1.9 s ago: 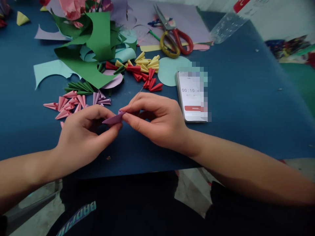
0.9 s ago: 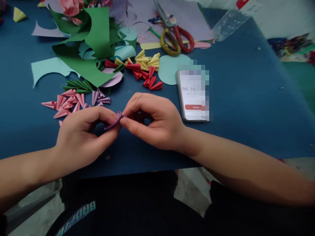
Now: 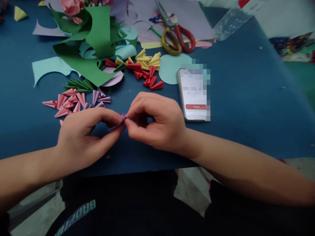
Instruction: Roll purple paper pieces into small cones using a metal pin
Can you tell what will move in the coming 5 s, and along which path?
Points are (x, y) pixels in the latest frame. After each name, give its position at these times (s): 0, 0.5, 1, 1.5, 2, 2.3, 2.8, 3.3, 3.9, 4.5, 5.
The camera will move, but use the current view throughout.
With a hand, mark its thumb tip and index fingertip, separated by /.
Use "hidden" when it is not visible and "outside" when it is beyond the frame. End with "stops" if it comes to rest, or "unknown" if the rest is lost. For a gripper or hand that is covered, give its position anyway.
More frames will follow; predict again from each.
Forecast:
purple paper piece: (120, 122) (118, 121) (115, 123) (119, 118) (109, 113) (112, 110) (118, 109) (116, 110) (115, 114) (114, 116) (112, 118)
thin metal pin: (137, 107) (136, 107) (131, 113) (130, 110) (128, 107) (127, 105) (133, 97) (133, 93) (135, 94) (141, 93) (144, 98)
left hand: (118, 125)/(121, 123) (116, 124)/(118, 123) (113, 125)/(114, 121) (112, 121)/(115, 121) (115, 115)/(108, 119) (125, 118)/(112, 115) (121, 118)/(111, 106) (121, 118)/(114, 112) (126, 125)/(115, 116) (127, 131)/(111, 115) (128, 129)/(112, 121)
right hand: (127, 121)/(130, 126) (124, 120)/(126, 126) (121, 122)/(124, 128) (124, 117)/(125, 121) (134, 102)/(150, 88) (130, 116)/(120, 121) (124, 112)/(124, 110) (125, 111)/(122, 112) (120, 117)/(125, 113) (118, 128)/(120, 127) (118, 129)/(119, 127)

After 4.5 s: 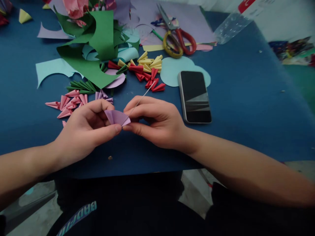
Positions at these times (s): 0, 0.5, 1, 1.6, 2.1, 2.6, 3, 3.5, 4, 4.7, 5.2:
purple paper piece: (117, 117) (115, 120) (116, 122) (116, 120) (116, 119) (116, 125) (115, 119) (116, 119) (116, 121) (116, 118) (116, 117)
thin metal pin: (145, 95) (147, 100) (148, 103) (149, 101) (146, 99) (150, 103) (148, 101) (146, 101) (149, 101) (147, 103) (143, 99)
left hand: (129, 133)/(114, 116) (131, 131)/(115, 122) (129, 132)/(118, 122) (131, 135)/(120, 128) (133, 132)/(125, 127) (123, 128)/(118, 137) (125, 126)/(124, 127) (126, 125)/(123, 129) (125, 124)/(123, 127) (126, 125)/(122, 127) (130, 125)/(125, 125)
right hand: (122, 129)/(123, 129) (121, 131)/(122, 128) (120, 135)/(123, 132) (124, 123)/(133, 131) (120, 132)/(126, 127) (120, 136)/(130, 130) (119, 134)/(121, 123) (118, 136)/(127, 126) (119, 135)/(125, 124) (118, 133)/(131, 125) (118, 127)/(125, 122)

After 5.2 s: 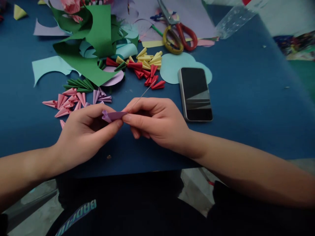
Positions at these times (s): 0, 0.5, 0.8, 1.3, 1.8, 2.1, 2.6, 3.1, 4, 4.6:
thin metal pin: (141, 97) (143, 96) (146, 98) (150, 100) (144, 98) (149, 106) (149, 103) (150, 101) (144, 98) (143, 101)
left hand: (128, 123)/(123, 124) (123, 122)/(121, 122) (124, 124)/(122, 125) (125, 125)/(124, 126) (124, 125)/(122, 129) (123, 125)/(121, 128) (123, 125)/(122, 128) (124, 127)/(123, 128) (122, 122)/(122, 124) (121, 124)/(119, 122)
right hand: (115, 126)/(123, 121) (116, 131)/(126, 120) (117, 133)/(126, 123) (120, 132)/(127, 126) (117, 132)/(126, 124) (117, 138)/(123, 126) (116, 135)/(129, 127) (116, 135)/(130, 127) (116, 131)/(128, 125) (116, 131)/(131, 126)

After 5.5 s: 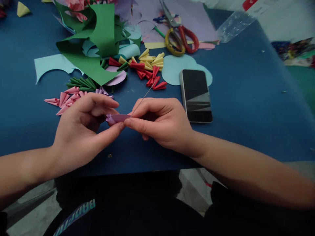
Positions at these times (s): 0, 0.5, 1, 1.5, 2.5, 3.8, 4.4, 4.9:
thin metal pin: (143, 99) (145, 100) (152, 100) (147, 100) (146, 97) (142, 101) (137, 99) (136, 94)
left hand: (131, 127)/(118, 110) (130, 128)/(118, 108) (133, 131)/(121, 105) (136, 132)/(120, 109) (129, 127)/(121, 111) (124, 131)/(124, 114) (128, 130)/(124, 109) (136, 131)/(122, 114)
right hand: (119, 136)/(131, 127) (119, 137)/(134, 128) (121, 129)/(134, 127) (121, 129)/(129, 126) (125, 123)/(128, 125) (120, 129)/(128, 128) (119, 129)/(125, 127) (121, 125)/(123, 126)

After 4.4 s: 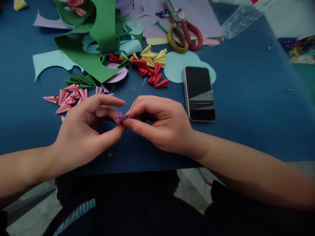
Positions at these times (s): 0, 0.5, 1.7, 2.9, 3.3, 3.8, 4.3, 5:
purple paper piece: (121, 118) (121, 116) (125, 114) (129, 113) (126, 113) (121, 113) (124, 112) (126, 113)
thin metal pin: (138, 96) (137, 91) (140, 94) (148, 95) (135, 92) (108, 108) (100, 108) (109, 113)
left hand: (128, 128)/(124, 107) (137, 130)/(123, 112) (127, 123)/(122, 123) (122, 120)/(125, 122) (122, 121)/(121, 121) (137, 122)/(121, 111) (135, 113)/(117, 111) (129, 115)/(118, 116)
right hand: (119, 127)/(125, 126) (122, 124)/(123, 124) (126, 121)/(130, 124) (129, 119)/(133, 124) (126, 120)/(133, 123) (129, 114)/(126, 119) (126, 114)/(128, 118) (117, 128)/(125, 117)

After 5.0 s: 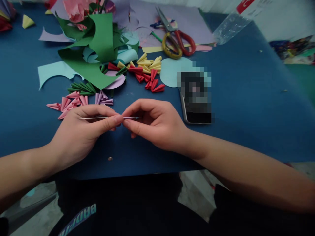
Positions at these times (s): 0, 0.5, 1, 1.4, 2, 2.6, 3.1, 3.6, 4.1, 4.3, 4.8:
purple paper piece: (124, 118) (123, 117) (123, 119) (122, 119) (123, 114) (129, 117) (125, 118) (123, 120) (123, 133) (124, 132) (125, 118)
thin metal pin: (108, 118) (102, 119) (102, 121) (100, 119) (134, 108) (137, 109) hidden hidden hidden hidden (125, 109)
left hand: (127, 119)/(117, 121) (127, 120)/(118, 115) (122, 123)/(122, 124) (120, 122)/(121, 122) (121, 121)/(124, 112) (130, 130)/(134, 125) (132, 126)/(124, 122) (135, 134)/(116, 128) (135, 155)/(115, 139) (134, 153)/(121, 138) (132, 135)/(128, 127)
right hand: (115, 132)/(123, 122) (118, 121)/(123, 120) (127, 120)/(125, 126) (127, 118)/(124, 123) (119, 120)/(128, 118) (128, 121)/(137, 122) (123, 124)/(125, 126) (119, 134)/(125, 130) (119, 143)/(124, 141) (119, 145)/(126, 139) (117, 134)/(128, 125)

